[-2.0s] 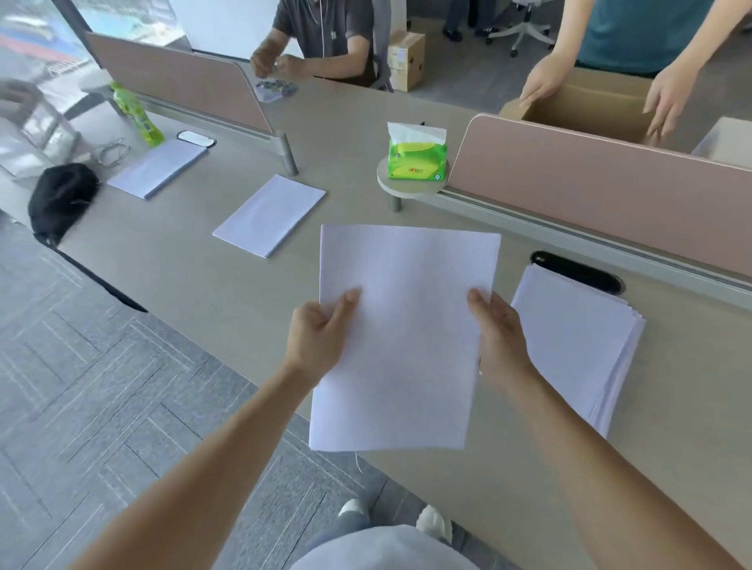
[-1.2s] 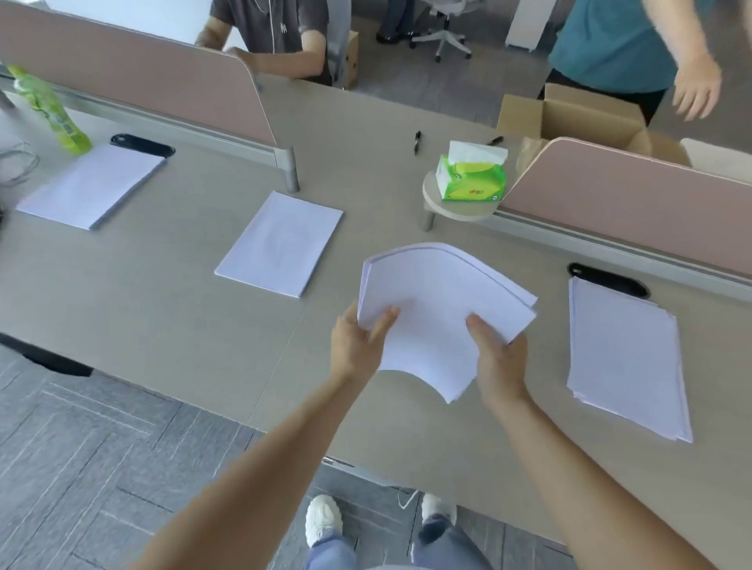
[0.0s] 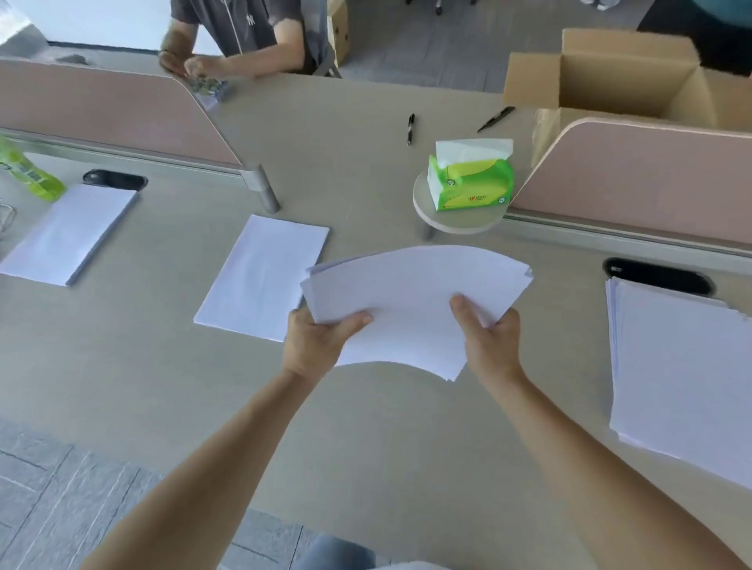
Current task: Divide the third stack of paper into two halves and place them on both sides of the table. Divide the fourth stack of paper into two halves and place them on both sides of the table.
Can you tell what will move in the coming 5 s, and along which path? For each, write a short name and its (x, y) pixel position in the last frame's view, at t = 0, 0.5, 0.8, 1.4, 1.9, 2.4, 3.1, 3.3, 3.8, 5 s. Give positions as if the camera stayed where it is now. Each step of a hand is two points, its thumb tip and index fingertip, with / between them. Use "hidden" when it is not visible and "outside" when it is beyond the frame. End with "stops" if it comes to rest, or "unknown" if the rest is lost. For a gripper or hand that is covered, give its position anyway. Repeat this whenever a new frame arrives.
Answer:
white paper stack: (411, 306) (395, 320) (392, 321) (380, 326) (380, 312) (384, 307) (378, 298) stops
loose white paper pile: (687, 376) (687, 376) (687, 376) (687, 376) (687, 376) (687, 376) (687, 376) (687, 376) (687, 376) (607, 362)
left hand: (368, 314)/(349, 311) (356, 326)/(344, 319) (351, 328)/(339, 319) (356, 304)/(356, 295) (361, 277)/(342, 283) (341, 271)/(337, 283) (332, 274)/(324, 284) (338, 290)/(337, 297) (503, 314)/(499, 328) (553, 342)/(554, 357)
right hand: (448, 297)/(447, 302) (411, 326)/(416, 313) (403, 325)/(408, 311) (426, 280)/(433, 301) (420, 279)/(417, 290) (418, 282)/(431, 299) (418, 287)/(431, 300) (433, 301)/(432, 315) (652, 367)/(641, 378) (646, 378)/(644, 390)

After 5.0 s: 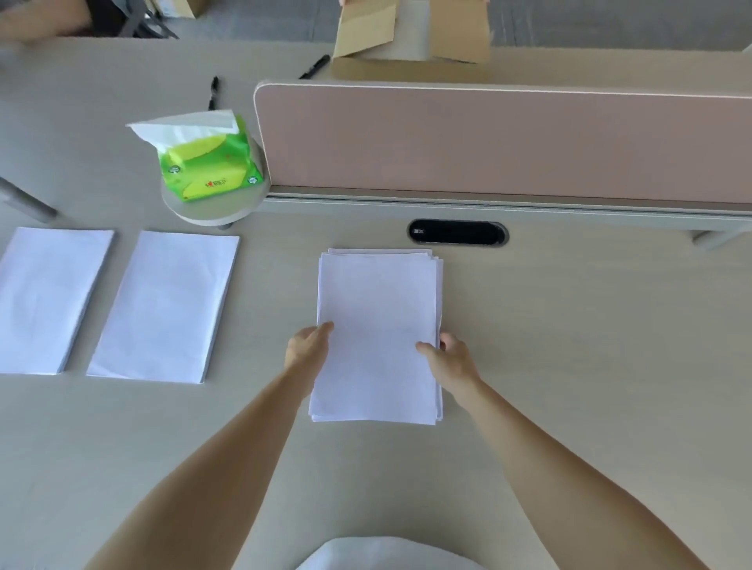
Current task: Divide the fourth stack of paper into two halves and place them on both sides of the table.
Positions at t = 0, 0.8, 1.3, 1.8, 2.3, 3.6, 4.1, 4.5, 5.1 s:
loose white paper pile: (378, 336) (324, 361) (318, 346) stops
white paper stack: hidden (315, 357) (319, 342) (450, 304) (502, 350) (508, 342) (522, 327) (511, 325) (516, 319)
left hand: (329, 325)/(331, 340) (282, 342)/(277, 355) (300, 314)/(312, 320) (392, 293)/(404, 299) (461, 355)/(453, 335) (459, 347)/(439, 334) (472, 294)/(454, 308) (471, 322)/(459, 297) (473, 291)/(465, 302)
right hand: (418, 344)/(426, 353) (344, 373)/(350, 377) (391, 313)/(393, 319) (497, 301)/(475, 295) (535, 354)/(545, 357) (544, 343)/(562, 330) (590, 294)/(596, 318) (561, 322)/(554, 320) (575, 293)/(575, 299)

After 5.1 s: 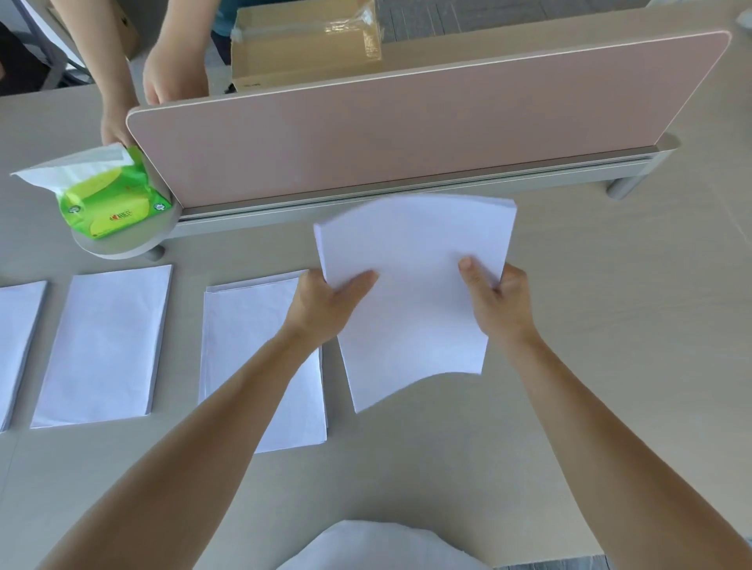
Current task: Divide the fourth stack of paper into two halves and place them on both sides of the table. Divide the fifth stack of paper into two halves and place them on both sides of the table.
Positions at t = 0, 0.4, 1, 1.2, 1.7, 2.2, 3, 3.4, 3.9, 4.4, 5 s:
white paper stack: (415, 294) (419, 313) (407, 308) (406, 309) (405, 309) (405, 309) (400, 313) stops
left hand: (371, 275)/(365, 287) (364, 266)/(381, 282) (367, 274)/(362, 291) (370, 270)/(361, 292) (363, 280)/(357, 298) (359, 312)/(360, 333) (193, 388)/(205, 403) (187, 396)/(213, 404) (192, 385)/(209, 398) (212, 386)/(217, 400) (216, 391)/(214, 408)
right hand: (463, 259)/(459, 265) (463, 261)/(476, 281) (428, 272)/(446, 281) (422, 283)/(448, 286) (428, 284)/(443, 292) (434, 326)/(455, 326) (289, 373)/(316, 353) (273, 373)/(295, 370) (271, 354)/(294, 343) (261, 371)/(298, 331) (267, 345)/(287, 341)

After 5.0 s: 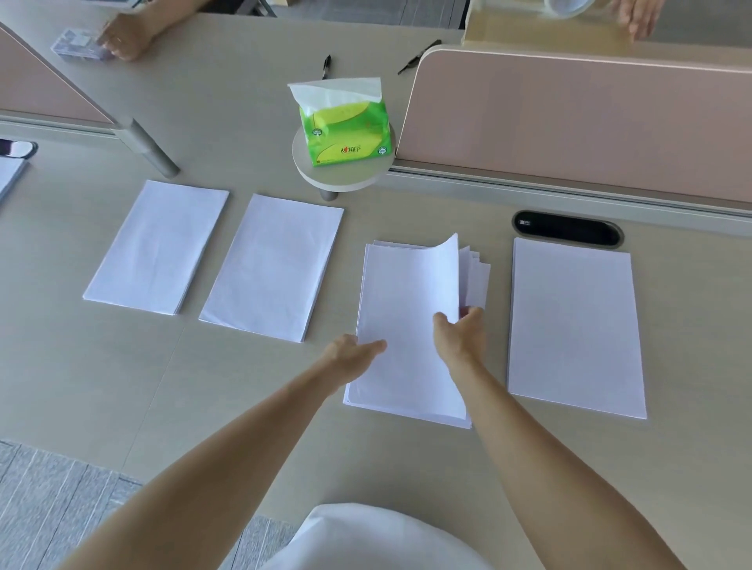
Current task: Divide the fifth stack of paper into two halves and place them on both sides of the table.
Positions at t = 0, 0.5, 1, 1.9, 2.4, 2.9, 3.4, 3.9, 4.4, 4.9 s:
white paper stack: (409, 329) (398, 333) (397, 305) (637, 503) (659, 525) (668, 521) (688, 554) (697, 559) (695, 556) outside
left hand: (381, 342)/(365, 357) (369, 335)/(356, 351) (331, 270)/(345, 270) (588, 502)/(577, 471) (637, 541)/(602, 481) (597, 496)/(599, 488) (639, 525)/(599, 488) (635, 534)/(597, 500) (611, 508)/(566, 527) outside
right hand: (440, 315)/(454, 317) (446, 325)/(438, 320) (452, 331)/(447, 308) (678, 543)/(699, 522) (706, 538)/(698, 502) (722, 546)/(737, 522) outside outside outside outside

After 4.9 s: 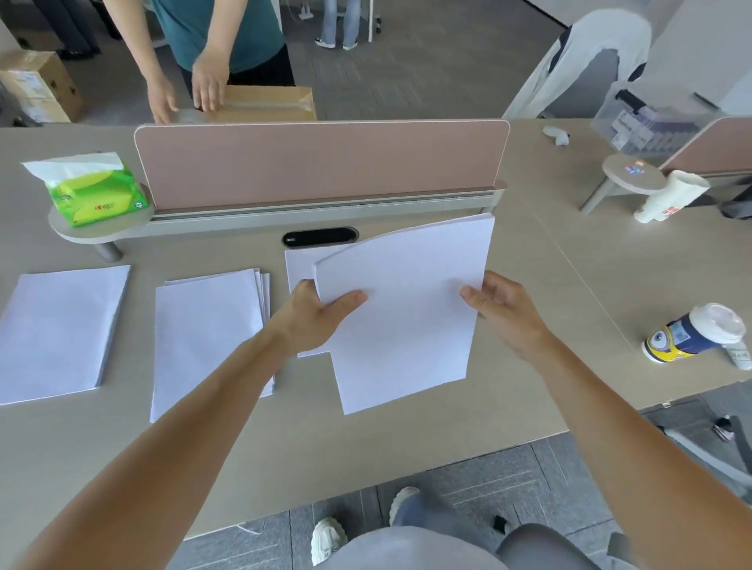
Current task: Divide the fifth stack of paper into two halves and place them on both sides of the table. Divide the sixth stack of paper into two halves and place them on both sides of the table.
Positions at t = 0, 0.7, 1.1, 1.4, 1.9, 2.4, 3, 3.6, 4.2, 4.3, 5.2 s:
white paper stack: (407, 308) (507, 240) (519, 256) (520, 254) (519, 281) (516, 282) (518, 278) (517, 277) (519, 273) stops
left hand: (366, 287)/(362, 290) (501, 230)/(503, 233) (505, 253)/(509, 251) (520, 241)/(507, 258) (513, 251)/(507, 264) (503, 252)/(487, 269) (497, 233)/(492, 241) (504, 255)/(501, 269) (503, 254)/(502, 263) (495, 256)/(494, 264) (209, 326)/(207, 346)
right hand: (459, 288)/(456, 283) (559, 231)/(551, 231) (553, 255)/(554, 246) (555, 248)/(554, 244) (557, 245)/(566, 255) (547, 249)/(554, 258) (546, 240)/(552, 240) (559, 259)/(565, 259) (552, 257)/(562, 260) (542, 248)/(544, 253) (284, 311)/(290, 314)

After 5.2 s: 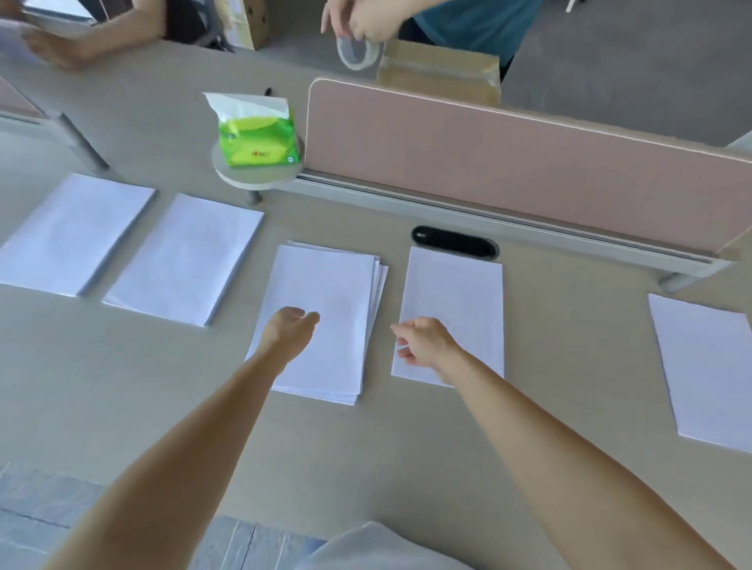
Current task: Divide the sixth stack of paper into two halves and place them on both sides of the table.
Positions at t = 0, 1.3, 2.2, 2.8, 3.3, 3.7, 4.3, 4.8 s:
white paper stack: hidden (312, 319) (383, 311) (451, 302) (616, 479) (669, 526) (674, 522) (692, 535)
left hand: (317, 317)/(307, 336) (281, 301)/(268, 303) (300, 305)/(265, 302) (398, 269)/(406, 275) (570, 466)/(566, 485) (644, 521)/(607, 473) (630, 500)/(633, 497) (654, 517)/(645, 477)
right hand: (397, 330)/(402, 335) (347, 301)/(353, 309) (421, 308)/(416, 295) (500, 321)/(497, 305) (640, 484)/(657, 475) (739, 552)/(711, 495) (722, 527)/(724, 503) outside/(750, 483)

